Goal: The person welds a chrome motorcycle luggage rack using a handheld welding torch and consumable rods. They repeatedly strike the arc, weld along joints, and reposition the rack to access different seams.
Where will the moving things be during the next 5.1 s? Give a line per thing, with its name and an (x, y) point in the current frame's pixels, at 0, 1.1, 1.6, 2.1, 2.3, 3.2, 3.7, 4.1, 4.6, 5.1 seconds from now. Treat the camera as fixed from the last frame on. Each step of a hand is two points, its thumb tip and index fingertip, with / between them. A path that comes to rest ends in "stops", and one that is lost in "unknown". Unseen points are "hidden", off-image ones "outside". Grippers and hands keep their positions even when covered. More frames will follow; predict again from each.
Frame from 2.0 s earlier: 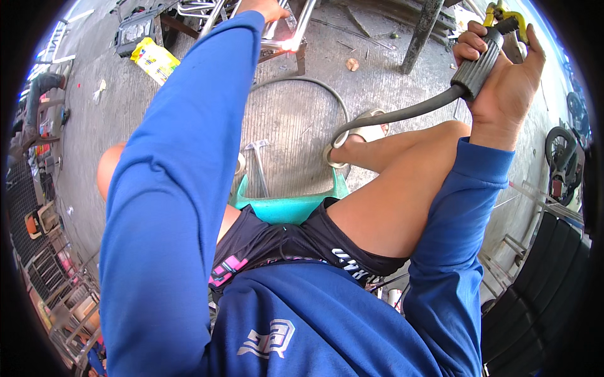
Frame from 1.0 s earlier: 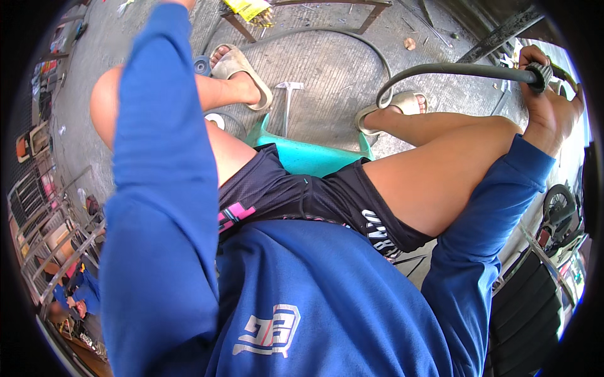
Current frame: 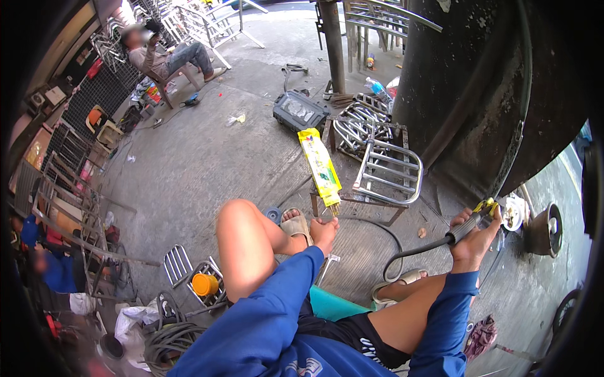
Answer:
yellow electrode holder with black handle: (478, 217) (457, 194) (438, 187) (419, 182) (417, 176) (412, 194) (407, 200) (407, 202) (413, 204) (478, 203)
thin welding rod: (315, 209) hidden (420, 146) (399, 121) (391, 112) (368, 104) (350, 99) (352, 99) (388, 145) (407, 175)
left hand: (336, 218)/(323, 220) (412, 182)/(402, 181) (415, 198)/(405, 188) (388, 141)/(386, 140) (385, 131)/(375, 128) (372, 112)/(369, 107) (389, 116)/(383, 115) (389, 119)/(382, 122) (390, 120)/(385, 125) (410, 182)/(412, 183)
right hand: (502, 208)/(474, 209) (470, 207)/(451, 185) (441, 206)/(429, 181) (418, 186)/(416, 167) (418, 180)/(414, 162) (408, 199)/(403, 195) (413, 200)/(401, 199) (413, 203)/(400, 202) (421, 197)/(407, 197) (462, 188)/(488, 182)

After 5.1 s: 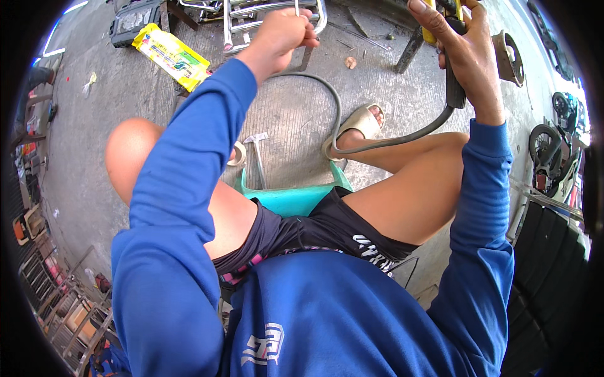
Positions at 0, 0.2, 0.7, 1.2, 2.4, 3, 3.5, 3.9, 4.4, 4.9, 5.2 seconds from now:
yellow electrode holder with black handle: (447, 28) (430, 30) (415, 21) outside outside outside outside outside stops
thin welding rod: (296, 8) (300, 4) outside (338, 11) (343, 29) (339, 20) (343, 19) (346, 25) hidden hidden hidden
left hand: (305, 15)/(308, 16) (314, 16)/(319, 22) (332, 12)/(341, 17) (351, 15)/(353, 14) (355, 32)/(361, 30) (348, 33)/(354, 33) (351, 33)/(357, 37) (354, 33)/(360, 39) (354, 39)/(359, 40) (354, 38)/(358, 38) (354, 36)/(356, 35)
right hand: (414, 2)/outside (402, 24)/(438, 7) (379, 34)/(421, 6) outside outside outside outside outside outside outside outside

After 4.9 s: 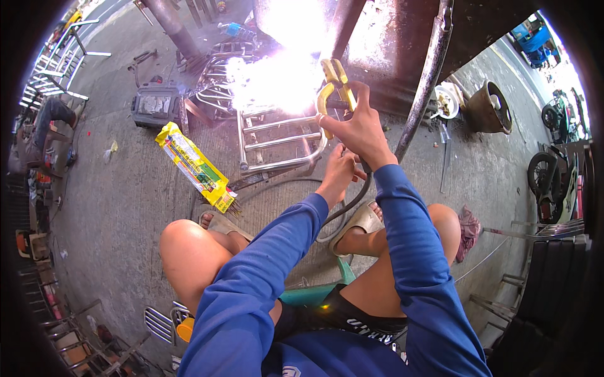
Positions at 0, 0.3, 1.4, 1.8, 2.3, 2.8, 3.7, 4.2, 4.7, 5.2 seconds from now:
yellow electrode holder with black handle: (340, 96) (337, 97) (395, 149) (391, 152) (387, 152) (383, 148) (342, 112) (335, 107) (330, 113) (368, 104)
thin welding rod: hidden hidden hidden hidden hidden (340, 107) (315, 90) (302, 82) (312, 75) (324, 68)
left hand: (353, 149)/(357, 147) (353, 147)/(355, 143) (345, 129)/(347, 134) (344, 130)/(350, 136) (343, 134)/(346, 137) (342, 134)/(347, 139) (344, 134)/(346, 134) (347, 138)/(348, 137) stops
right hand: (324, 120)/(352, 87) (323, 124)/(349, 88) (371, 181)/(406, 134) (370, 182)/(402, 135) (366, 181)/(397, 134) (365, 179)/(393, 133) (323, 142)/(351, 98) (324, 140)/(345, 98) (320, 147)/(337, 102) (347, 134)/(380, 93)

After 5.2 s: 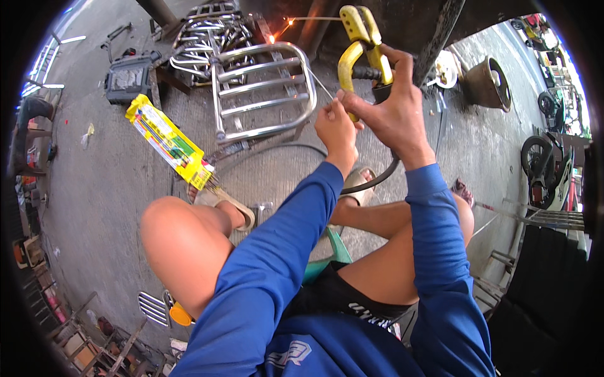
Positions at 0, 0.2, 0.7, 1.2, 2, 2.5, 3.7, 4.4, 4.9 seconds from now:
yellow electrode holder with black handle: (368, 62) (381, 95) (384, 116) (382, 115) (375, 109) (374, 108) (376, 106) stops
thin welding rod: (315, 19) (327, 45) hidden hidden (330, 61) stops
right hand: (342, 96)/(382, 51) (356, 125)/(393, 77) (361, 152)/(394, 98) (359, 146)/(392, 94) (355, 150)/(388, 95) (355, 149)/(386, 95) (354, 146)/(388, 93) (358, 147)/(389, 95) (361, 148)/(392, 97)

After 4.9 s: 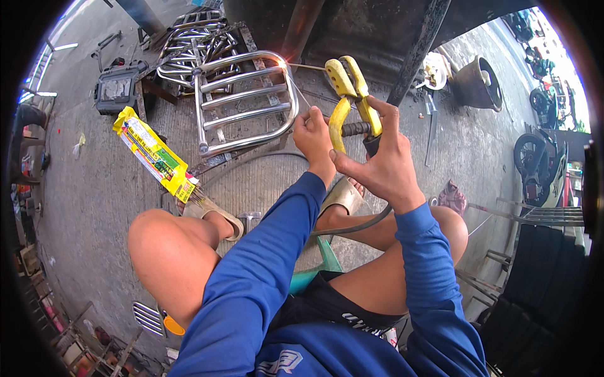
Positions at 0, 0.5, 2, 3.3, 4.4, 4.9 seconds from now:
left hand: (313, 108)/(318, 116) (318, 108)/(324, 115) (307, 105)/(315, 112) (311, 108)/(318, 112) (303, 107)/(315, 108) (311, 111)/(324, 105)
right hand: (340, 157)/(372, 103) (345, 148)/(374, 98) (330, 150)/(371, 97) stops

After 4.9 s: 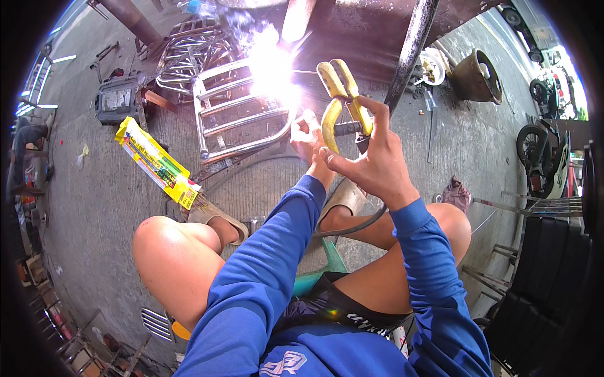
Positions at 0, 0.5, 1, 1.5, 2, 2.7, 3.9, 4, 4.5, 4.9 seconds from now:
left hand: (311, 114)/(323, 107) (303, 110)/(311, 118) (306, 111)/(314, 115) (307, 113)/(312, 115) (300, 109)/(309, 120) (302, 110)/(308, 115) (303, 108)/(310, 114) (300, 109)/(308, 115) (302, 114)/(314, 122) (304, 116)/(314, 123)

